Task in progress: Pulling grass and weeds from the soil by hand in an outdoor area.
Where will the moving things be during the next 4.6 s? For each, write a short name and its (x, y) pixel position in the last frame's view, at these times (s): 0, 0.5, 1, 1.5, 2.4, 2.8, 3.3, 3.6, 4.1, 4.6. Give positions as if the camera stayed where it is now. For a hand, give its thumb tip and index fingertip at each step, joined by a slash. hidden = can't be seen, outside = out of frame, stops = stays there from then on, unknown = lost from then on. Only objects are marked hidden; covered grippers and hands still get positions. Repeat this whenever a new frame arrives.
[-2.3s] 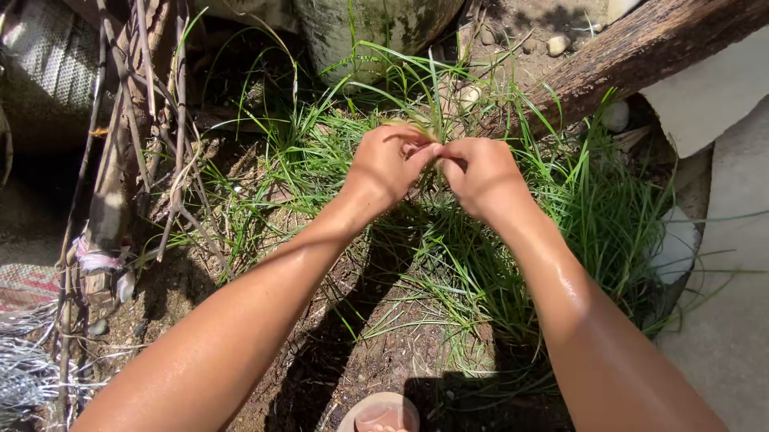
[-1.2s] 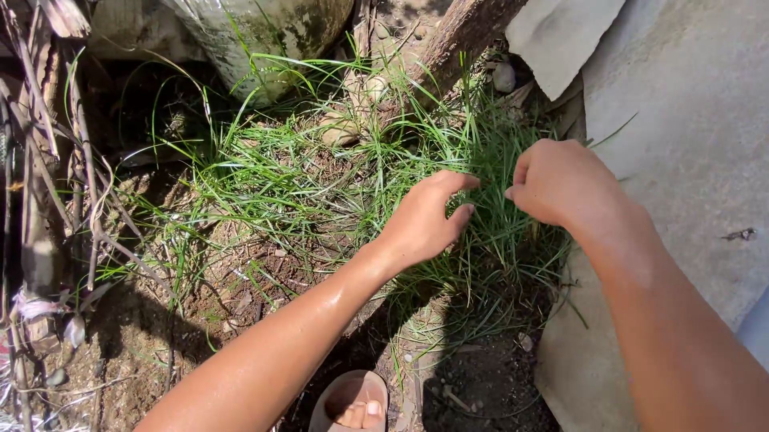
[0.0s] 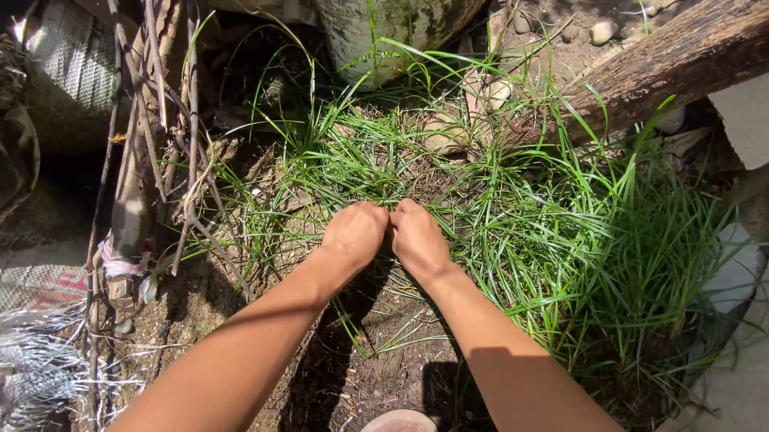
small grass tuft: (389, 206) (413, 190) (619, 174) outside hidden hidden hidden hidden hidden hidden
long-bladed grass tuft: hidden hidden hidden hidden (370, 222) (361, 204) (374, 183) (390, 174) (472, 128) outside
left hand: (373, 226)/(373, 224) (401, 200)/(400, 199) (623, 187)/(617, 173) outside (342, 253)/(342, 244) (360, 223)/(356, 209) (368, 199)/(373, 193) (380, 190)/(383, 188) (471, 145)/(475, 145) outside/(759, 184)
right hand: (395, 228)/(393, 228) (416, 205)/(414, 202) (613, 193)/(613, 186) outside (404, 248)/(399, 244) (375, 225)/(372, 208) (391, 198)/(385, 193) (403, 187)/(399, 181) (492, 157)/(487, 145) outside

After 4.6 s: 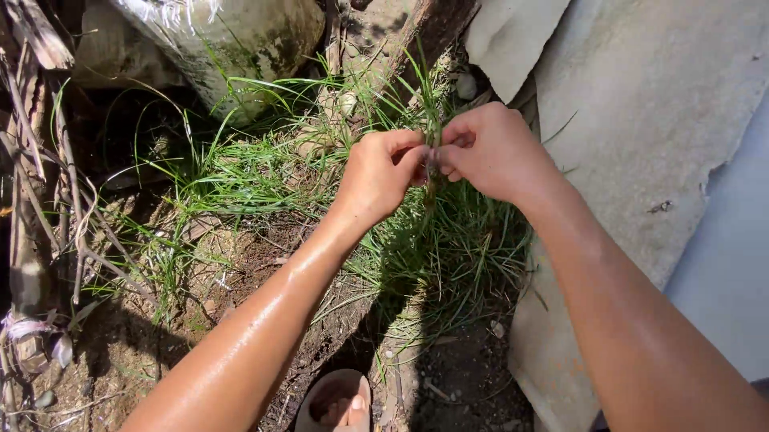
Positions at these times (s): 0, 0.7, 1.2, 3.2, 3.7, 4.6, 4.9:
thin grass sprig: hidden hidden hidden (245, 420) (238, 415) (236, 407) (254, 383)
left hand: (424, 149)/(425, 159) (391, 263)/(389, 260) (251, 425)/outside outside outside (247, 420)/(251, 413) (256, 391)/(261, 382)
right hand: (438, 155)/(446, 155) (428, 226)/(432, 211) (278, 390)/(273, 371) (385, 292)/(381, 267) (253, 418)/(254, 413) (249, 407)/(246, 403) (269, 397)/(270, 391)

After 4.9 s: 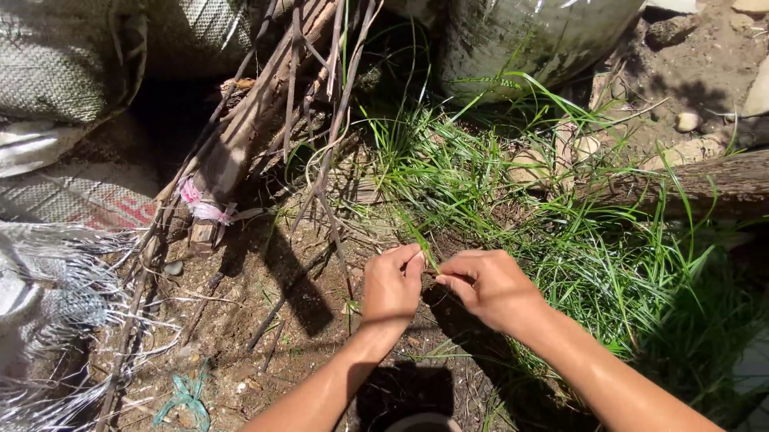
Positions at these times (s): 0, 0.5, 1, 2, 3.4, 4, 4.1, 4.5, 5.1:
thin grass sprig: (423, 246) (557, 278) hidden hidden hidden hidden hidden hidden hidden
fan-shaped grass tuft: hidden hidden (472, 199) (483, 200) (748, 356) hidden hidden hidden hidden
left hand: (419, 255)/(421, 247) (453, 236)/(455, 232) (469, 260)/(462, 249) (479, 218)/(471, 211) (698, 387)/(666, 363) outside outside outside (394, 411)/(376, 366)
right hand: (442, 279)/(441, 272) (576, 297)/(572, 289) (677, 355)/(693, 332) (477, 223)/(475, 216) (693, 403)/(672, 379) outside outside outside outside

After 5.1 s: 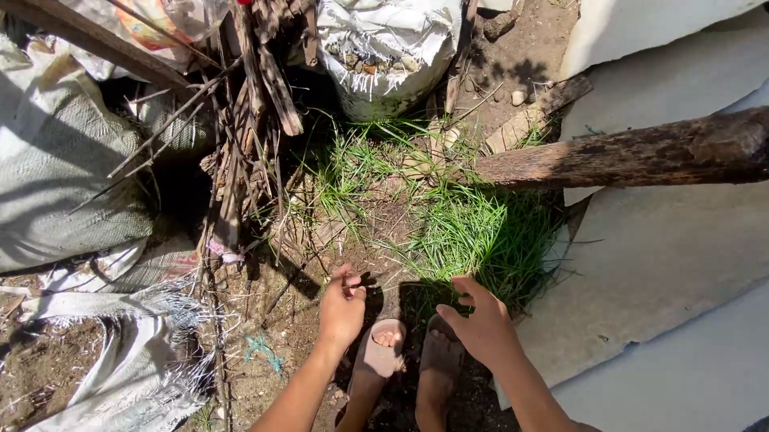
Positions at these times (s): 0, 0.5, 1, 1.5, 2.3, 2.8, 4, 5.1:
long-bladed grass clump: (342, 192) (342, 192) (326, 203) (324, 194) (312, 170) (333, 173) hidden hidden
handful of grass blades: hidden hidden hidden hidden (321, 148) (321, 148) (321, 148) (376, 151)
left hand: (360, 289)/(346, 267) (343, 256)/(328, 245) (329, 223)/(321, 208) (323, 206)/(326, 205) (309, 184)/(316, 186) (316, 191)/(319, 201) (398, 234)/(390, 222) (362, 167)/(357, 155)
right hand: (440, 310)/(455, 281) (367, 240)/(373, 217) (336, 220)/(334, 216) (328, 204)/(331, 211) (312, 182)/(320, 185) (326, 188)/(329, 194) (424, 209)/(428, 193) (399, 165)/(399, 163)

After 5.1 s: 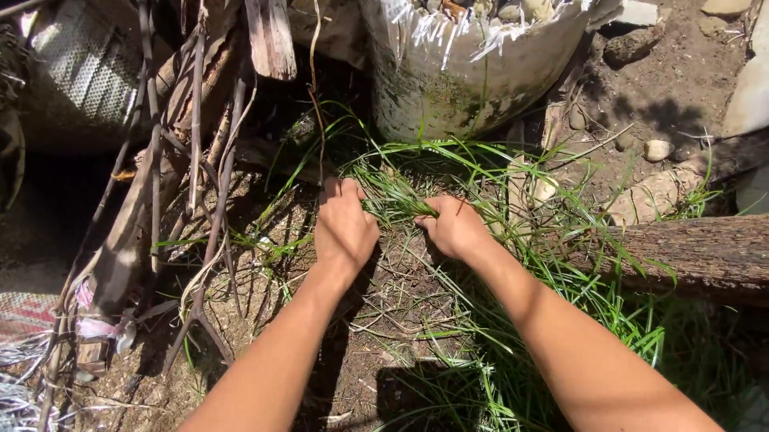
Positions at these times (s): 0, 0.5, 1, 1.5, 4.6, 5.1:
handful of grass blades: (396, 198) (393, 212) (436, 222) (601, 403) hidden hidden
left hand: (362, 220)/(356, 198) (381, 234)/(376, 239) (416, 233)/(418, 231) (507, 383)/(499, 342) unknown
right hand: (420, 218)/(420, 213) (414, 227)/(411, 225) (443, 226)/(431, 211) (570, 372)/(582, 371) unknown

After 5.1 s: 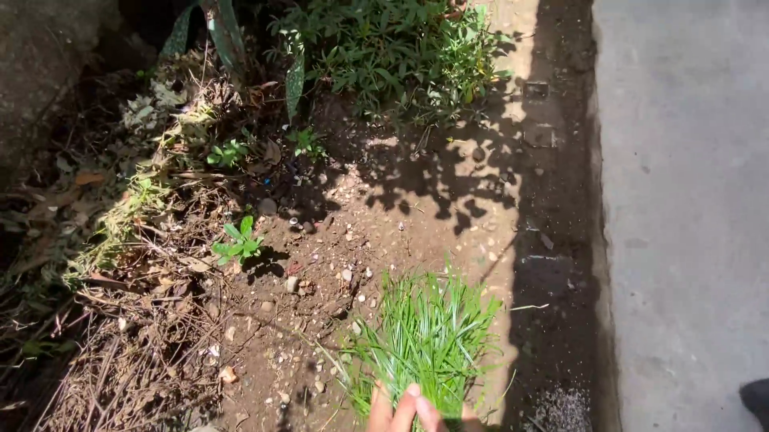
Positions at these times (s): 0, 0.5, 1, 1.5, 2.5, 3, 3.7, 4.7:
large bundle of green grass: hidden (400, 174) (367, 95) (318, 57) (301, 87) (304, 99) (321, 115) (322, 114)

